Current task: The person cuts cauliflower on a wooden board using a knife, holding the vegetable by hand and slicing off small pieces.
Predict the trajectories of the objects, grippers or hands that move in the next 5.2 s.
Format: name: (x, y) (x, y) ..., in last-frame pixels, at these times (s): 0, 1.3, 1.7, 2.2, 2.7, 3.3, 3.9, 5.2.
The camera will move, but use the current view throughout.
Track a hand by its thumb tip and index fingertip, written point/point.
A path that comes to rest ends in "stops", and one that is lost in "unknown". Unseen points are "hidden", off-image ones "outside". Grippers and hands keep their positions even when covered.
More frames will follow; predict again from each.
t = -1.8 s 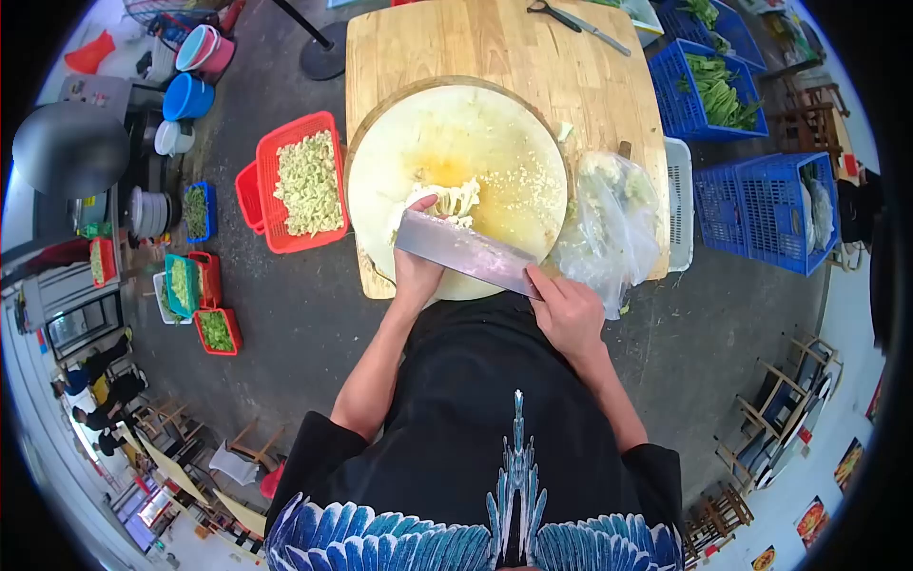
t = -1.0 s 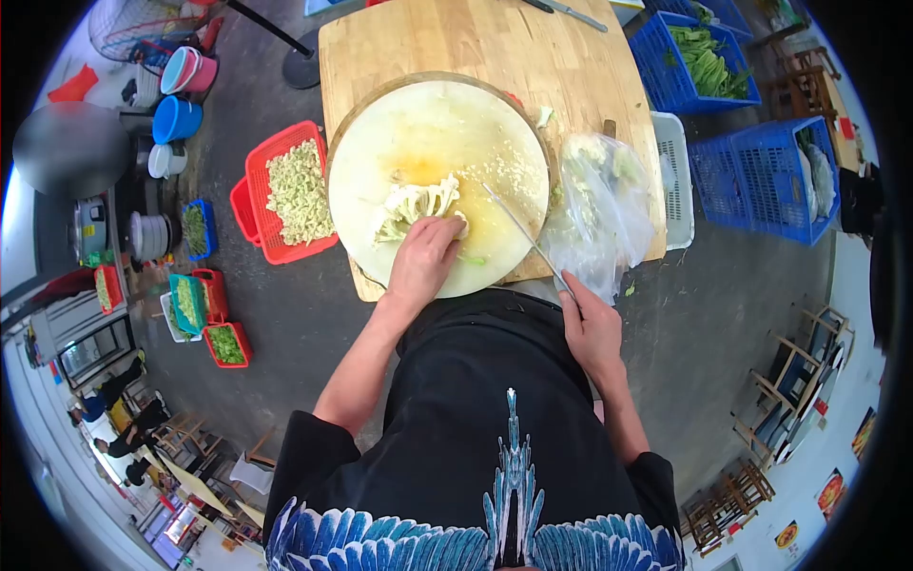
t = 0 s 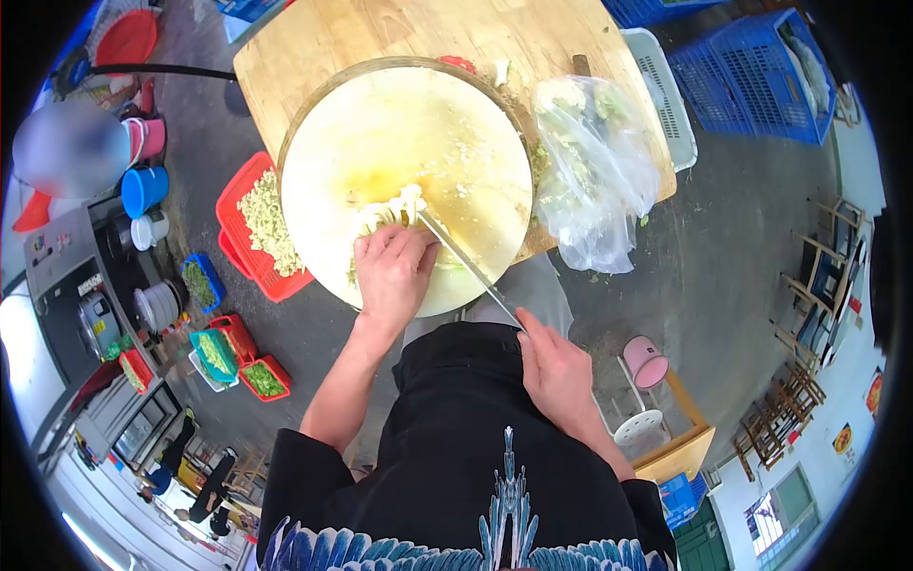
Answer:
steel cleaver with black handle: (472, 270) (472, 274) (470, 271) (472, 267) (491, 275) (496, 245) (495, 234) (490, 265)
large cauliflower chunk: (391, 220) (394, 218) (393, 215) (394, 216) (395, 215) (389, 225) (387, 231) (380, 242)
left hand: (430, 248)/(432, 240) (431, 246)/(433, 240) (431, 246)/(431, 240) (432, 245)/(433, 238) (430, 246)/(431, 229) (404, 248)/(385, 221) (380, 236)/(358, 221) (364, 274)/(333, 263)
right hand: (524, 339)/(520, 314) (519, 345)/(518, 321) (515, 344)/(517, 318) (518, 338)/(517, 317) (537, 337)/(541, 325) (556, 295)/(552, 275) (561, 279)/(558, 269) (552, 302)/(547, 283)

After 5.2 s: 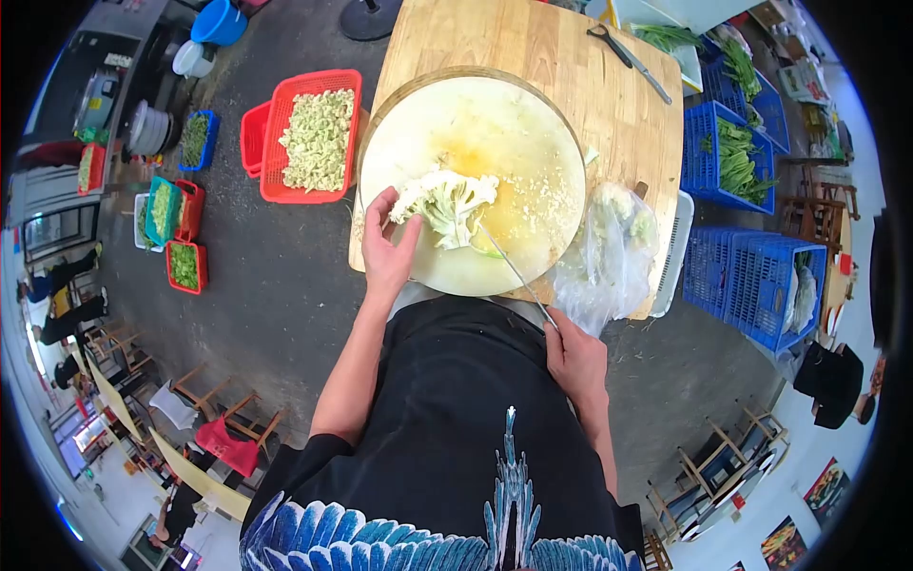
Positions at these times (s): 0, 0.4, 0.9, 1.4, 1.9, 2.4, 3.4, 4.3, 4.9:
steel cleaver with black handle: (519, 274) (513, 271) (514, 267) (520, 265) (538, 264) (541, 254) (529, 258) (547, 279) (542, 269)
large cauliflower chunk: (447, 204) (445, 204) (464, 202) (466, 202) (468, 200) (471, 203) (475, 189) (466, 203) (479, 243)
left hand: (417, 217)/(393, 193) (414, 224)/(402, 187) (443, 236)/(429, 197) (441, 256)/(430, 207) (460, 232)/(430, 196) (459, 257)/(443, 246) (476, 208)/(467, 205) (490, 240)/(476, 200) (475, 224)/(484, 213)

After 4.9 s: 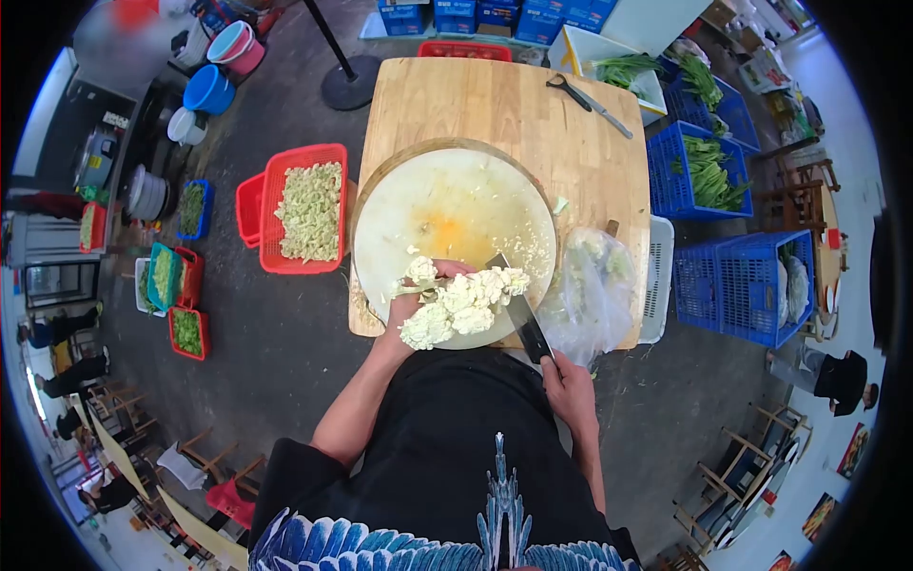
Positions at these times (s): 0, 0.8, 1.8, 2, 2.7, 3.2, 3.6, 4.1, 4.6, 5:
steel cleaver with black handle: (522, 317) (521, 314) (521, 312) (520, 312) (520, 311) (531, 311) (540, 317) (506, 340) (496, 336) (497, 339)
large cauliflower chunk: (459, 301) (464, 319) (470, 307) (469, 306) (456, 282) (461, 286) (460, 285) (458, 279) stops
left hand: (454, 286)/(461, 276) (466, 310)/(473, 290) (459, 320)/(465, 284) (459, 320)/(463, 286) (458, 313)/(456, 312) (434, 322)/(432, 284) (443, 312)/(435, 286) (439, 316)/(434, 291) (449, 316)/(439, 296) (448, 318)/(437, 299)
right hand: (546, 360)/(543, 352) (545, 360)/(544, 350) (543, 361)/(543, 353) (544, 361)/(544, 354) (545, 361)/(541, 357) (553, 364)/(552, 355) (564, 376)/(562, 371) (546, 389)/(545, 376) (532, 382)/(531, 370) (533, 384)/(532, 371)

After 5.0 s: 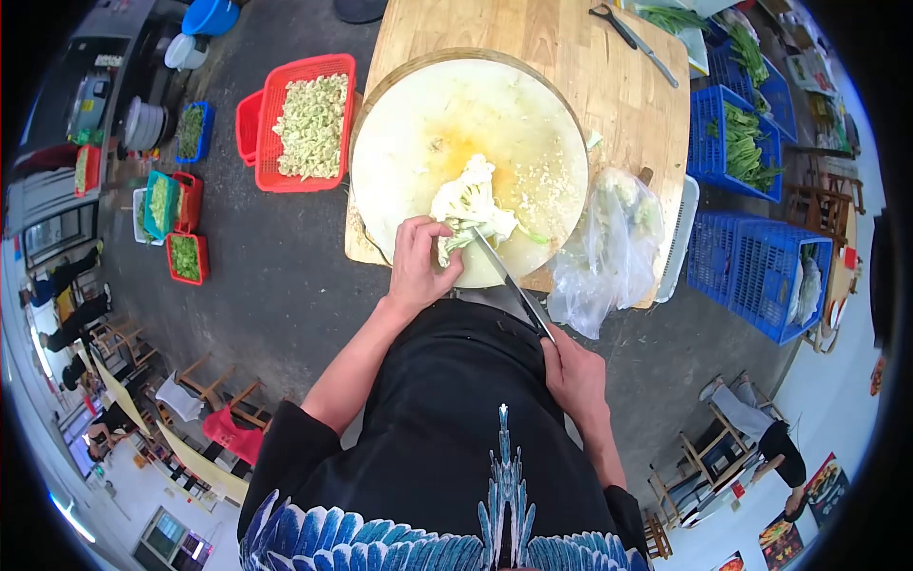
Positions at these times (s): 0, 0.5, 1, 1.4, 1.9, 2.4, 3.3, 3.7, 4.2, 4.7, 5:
steel cleaver with black handle: (511, 284) (508, 283) (493, 264) (497, 258) (529, 263) (536, 250) (507, 243) (504, 253) (504, 257) (504, 257) (498, 253)
large cauliflower chunk: (472, 206) (471, 204) (471, 201) (474, 196) (490, 181) stops
left hand: (456, 253)/(445, 230) (457, 250)/(445, 230) (456, 251)/(445, 233) (446, 248)/(439, 234) (446, 232)/(432, 193) (469, 214)/(472, 189) (469, 210)/(468, 188) (466, 214)/(466, 191) (457, 226)/(464, 201) (458, 218)/(460, 194) (458, 217)/(460, 194)
right hand: (545, 341)/(546, 326) (538, 341)/(541, 327) (528, 317)/(538, 316) (534, 309)/(544, 310) (561, 320)/(566, 319) (553, 320)/(551, 317) (518, 312)/(520, 308) (516, 318)/(520, 316) (520, 322)/(524, 328) (517, 321)/(522, 330) (512, 312)/(514, 319)

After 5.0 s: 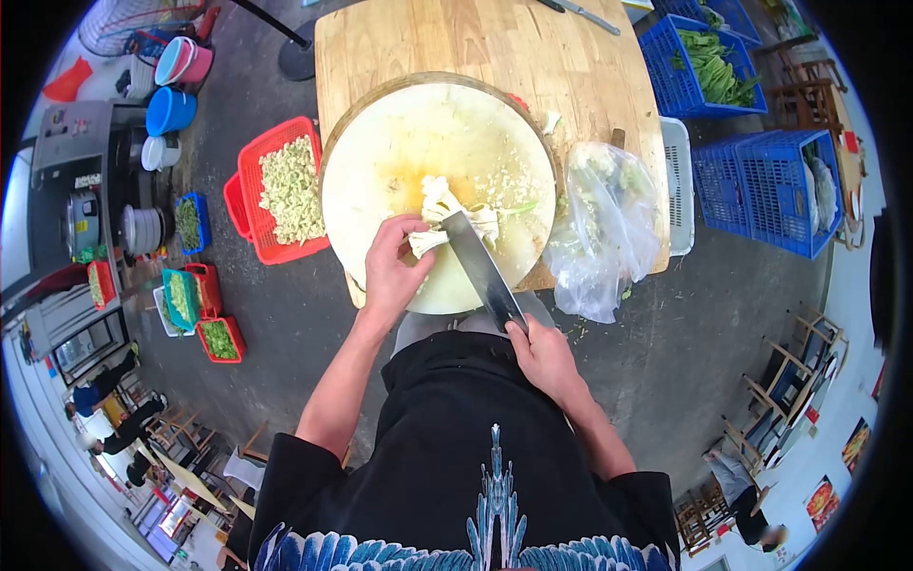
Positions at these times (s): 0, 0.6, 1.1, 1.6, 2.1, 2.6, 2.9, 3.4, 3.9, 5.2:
steel cleaver with black handle: (482, 270) (477, 267) (490, 280) (521, 242) (514, 270) (497, 255) (507, 252) (505, 246) (520, 243) (467, 208)
large cauliflower chunk: (448, 211) (457, 214) (451, 206) (447, 205) (449, 219) (452, 213) (459, 208) (467, 195) (468, 195) (473, 189)
small stemmed cauliflower floret: hidden (427, 248) (418, 235) (411, 218) (409, 212) hidden hidden hidden hidden hidden
left hand: (431, 249)/(425, 227) (431, 254)/(424, 232) (416, 245)/(416, 219) (417, 242)/(416, 217) (424, 230)/(415, 219) (419, 227)/(410, 206) (419, 233)/(411, 207) (467, 248)/(441, 226) stops
right hand: (510, 325)/(517, 329) (510, 322)/(523, 327) (527, 333)/(540, 337) (559, 293)/(570, 298) (567, 314)/(576, 311) (549, 304)/(553, 295) (554, 298)/(557, 290) (559, 294)/(563, 280) (555, 281)/(559, 269) (523, 249)/(535, 249)

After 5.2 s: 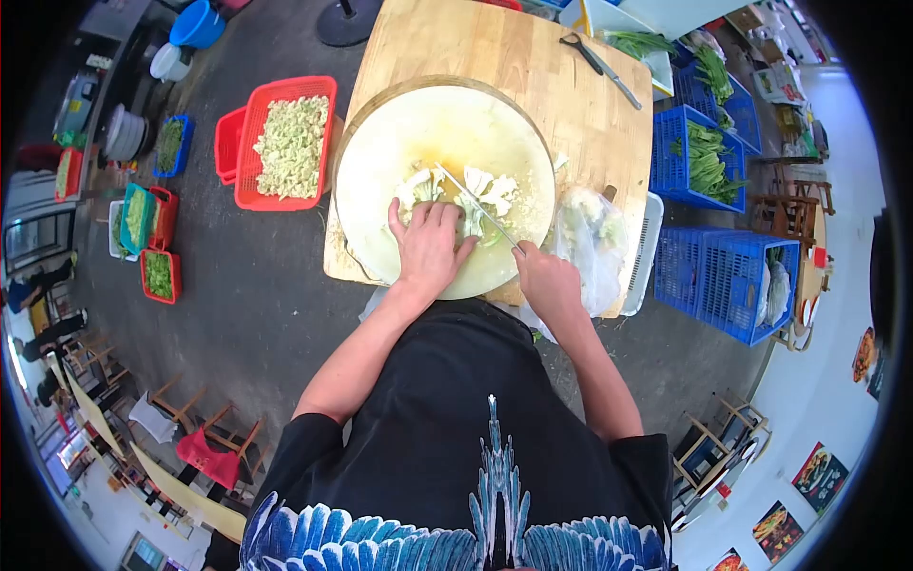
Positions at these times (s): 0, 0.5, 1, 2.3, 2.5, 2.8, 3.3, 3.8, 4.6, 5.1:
steel cleaver with black handle: (479, 207) (532, 225) (603, 290) (630, 300) (593, 278) (530, 274) (517, 275) (533, 262) (541, 260) (508, 284)
small cauliflower floret: (418, 186) (418, 186) (418, 186) (418, 186) (418, 186) (418, 186) (422, 187) (422, 179) (421, 166) (421, 166)
small stemmed cauliflower floret: hidden hidden (414, 227) (414, 227) (416, 226) (411, 224) (426, 201) stops
left hand: (470, 240)/(459, 216) (469, 250)/(461, 205) (479, 260)/(478, 227) (396, 253)/(373, 229) (412, 239)/(389, 212) (414, 234)/(395, 211) (421, 211)/(407, 178) (446, 207)/(445, 175) (498, 204)/(512, 179) (489, 214)/(476, 184)
right hand: (518, 255)/(526, 260) (548, 283)/(549, 291) (587, 331)/(572, 356) (613, 339)/(600, 359) (588, 329)/(579, 348) (535, 331)/(533, 341) (512, 334)/(512, 340) (534, 318)/(535, 321) (545, 316)/(543, 321) (536, 335)/(536, 344)

